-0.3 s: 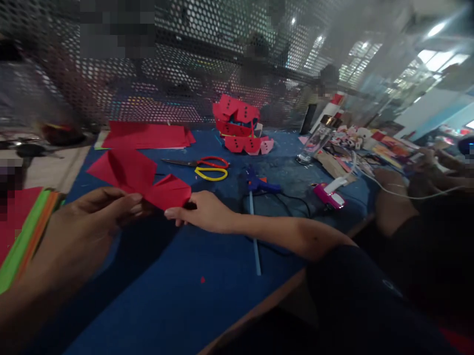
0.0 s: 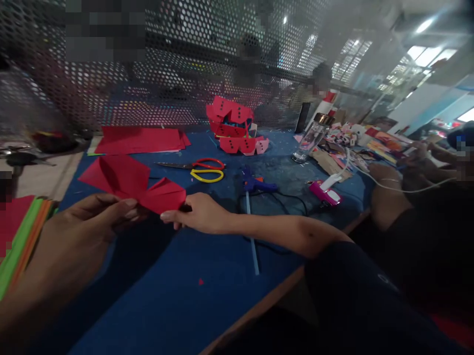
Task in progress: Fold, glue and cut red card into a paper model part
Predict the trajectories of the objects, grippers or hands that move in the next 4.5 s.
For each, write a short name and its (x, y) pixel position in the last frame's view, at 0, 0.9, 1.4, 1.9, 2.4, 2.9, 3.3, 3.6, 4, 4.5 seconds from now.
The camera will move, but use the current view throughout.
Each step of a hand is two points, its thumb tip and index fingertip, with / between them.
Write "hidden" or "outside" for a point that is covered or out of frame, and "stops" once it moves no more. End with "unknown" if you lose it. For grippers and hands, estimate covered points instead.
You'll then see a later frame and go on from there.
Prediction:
folded red card piece: (134, 185) (67, 158) (120, 177) (126, 184) (134, 187) stops
right hand: (153, 218)/(166, 225) (98, 188)/(133, 195) (145, 203)/(152, 218) (157, 191)/(150, 220) (152, 212)/(170, 227) (150, 211)/(167, 225) (154, 210)/(172, 225) (153, 212)/(167, 223) (157, 199)/(159, 226) (160, 195)/(161, 219)

